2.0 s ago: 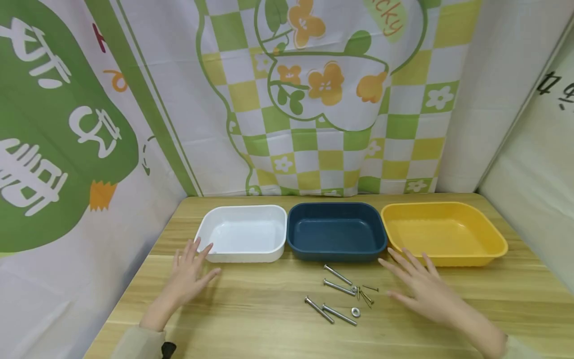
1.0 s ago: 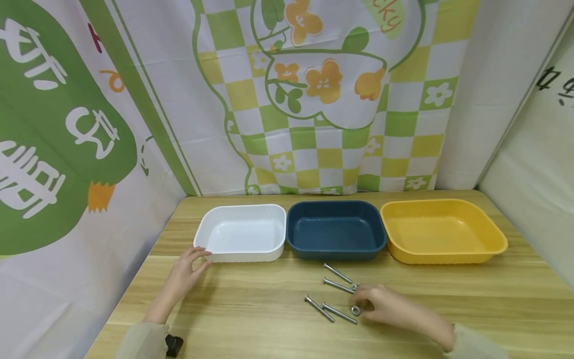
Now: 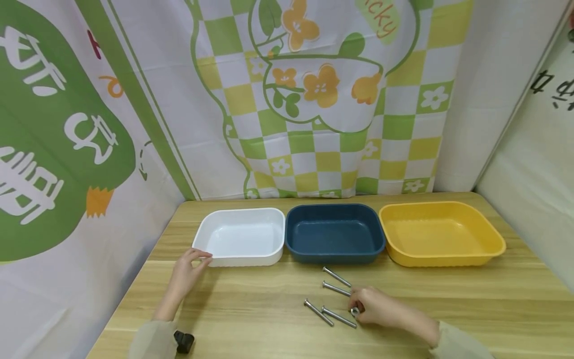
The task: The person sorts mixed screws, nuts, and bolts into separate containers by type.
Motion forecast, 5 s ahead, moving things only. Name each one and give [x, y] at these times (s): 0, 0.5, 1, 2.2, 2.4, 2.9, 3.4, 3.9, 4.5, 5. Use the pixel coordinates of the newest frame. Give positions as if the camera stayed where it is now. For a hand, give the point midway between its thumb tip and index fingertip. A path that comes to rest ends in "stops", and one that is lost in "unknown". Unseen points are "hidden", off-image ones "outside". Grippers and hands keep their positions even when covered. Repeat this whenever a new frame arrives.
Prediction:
silver hex nut: [354, 312] [338, 289] [319, 269] [285, 251] [281, 248] [274, 244] [273, 242] hidden hidden hidden
right hand: [356, 310] [338, 289] [318, 271] [286, 251] [283, 249] [276, 243] [275, 241] [277, 241] [283, 247] [298, 256]

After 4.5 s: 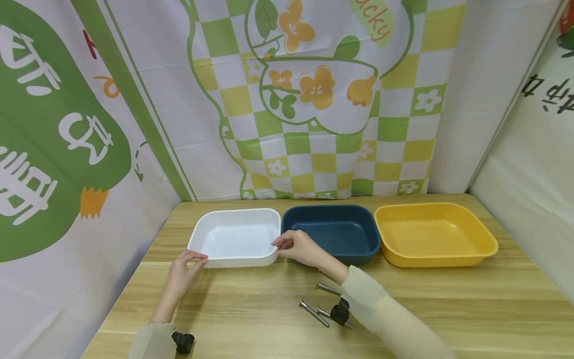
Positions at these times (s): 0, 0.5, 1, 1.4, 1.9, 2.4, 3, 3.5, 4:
right hand: [279, 248] [294, 257] [315, 267] [330, 277] [342, 284] [347, 288] stops

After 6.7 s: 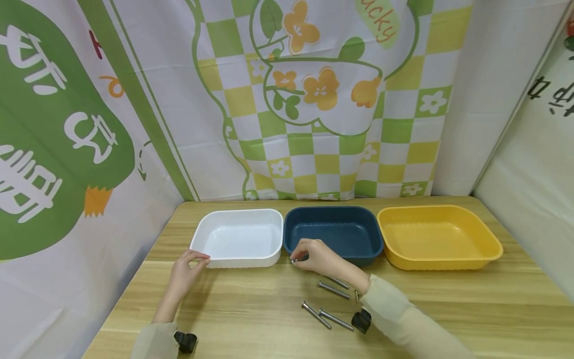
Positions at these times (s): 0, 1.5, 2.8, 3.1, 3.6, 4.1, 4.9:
silver hex nut: [293, 260] [273, 249] [223, 252] stops
left hand: [214, 258] [214, 258] [214, 258] [215, 258] [217, 254] [234, 248] [267, 247]
right hand: [296, 261] [275, 248] [277, 248] [283, 251] [296, 256] [314, 262] [337, 272]

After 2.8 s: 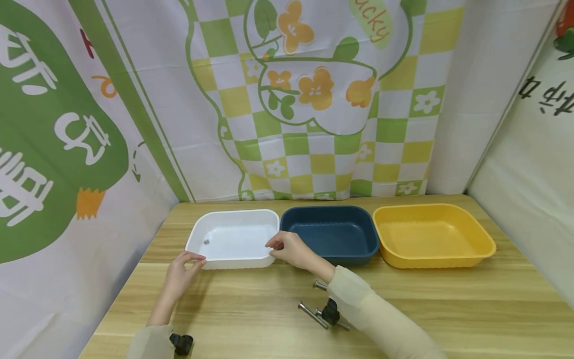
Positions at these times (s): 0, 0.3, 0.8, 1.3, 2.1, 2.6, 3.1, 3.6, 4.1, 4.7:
left hand: [210, 259] [210, 259] [213, 255] [230, 249] [263, 247] [280, 251] [292, 254] stops
right hand: [273, 249] [279, 251] [292, 256] [310, 262] [333, 272] [342, 279] stops

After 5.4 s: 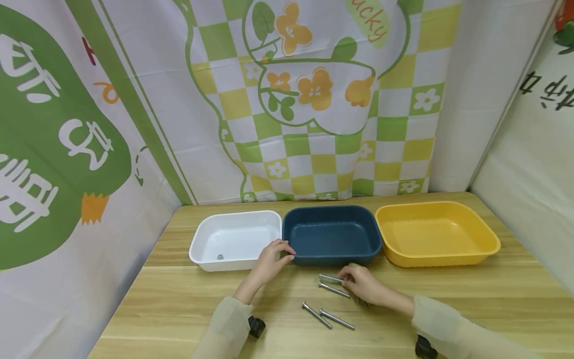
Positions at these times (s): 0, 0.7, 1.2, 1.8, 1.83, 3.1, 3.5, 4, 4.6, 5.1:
long silver bolt: [334, 278] [335, 273] [336, 262] [337, 249] [337, 248] [338, 239] [340, 240] [341, 243] [339, 249] [339, 249]
right hand: [343, 279] [347, 275] [347, 264] [349, 250] [349, 250] [347, 239] [349, 238] [349, 242] [349, 237] [346, 236]

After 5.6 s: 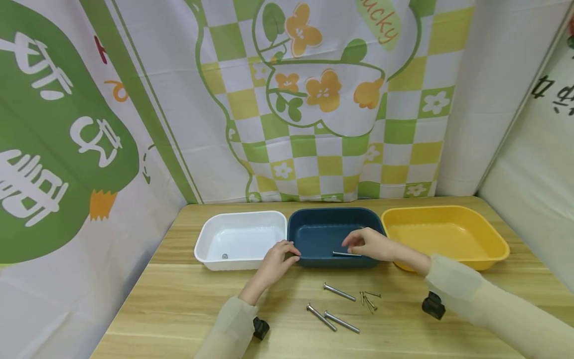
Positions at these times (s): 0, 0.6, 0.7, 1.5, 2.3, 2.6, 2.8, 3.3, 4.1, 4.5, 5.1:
long silver bolt: [339, 291] [339, 291] [339, 291] [339, 291] [339, 291] [339, 292] [340, 292] [339, 292] [340, 289] [342, 286] [344, 278]
right hand: [349, 248] [346, 263] [345, 266] [341, 282] [341, 289] [338, 290] [338, 290] [337, 291] [339, 286] [340, 283] [343, 277]

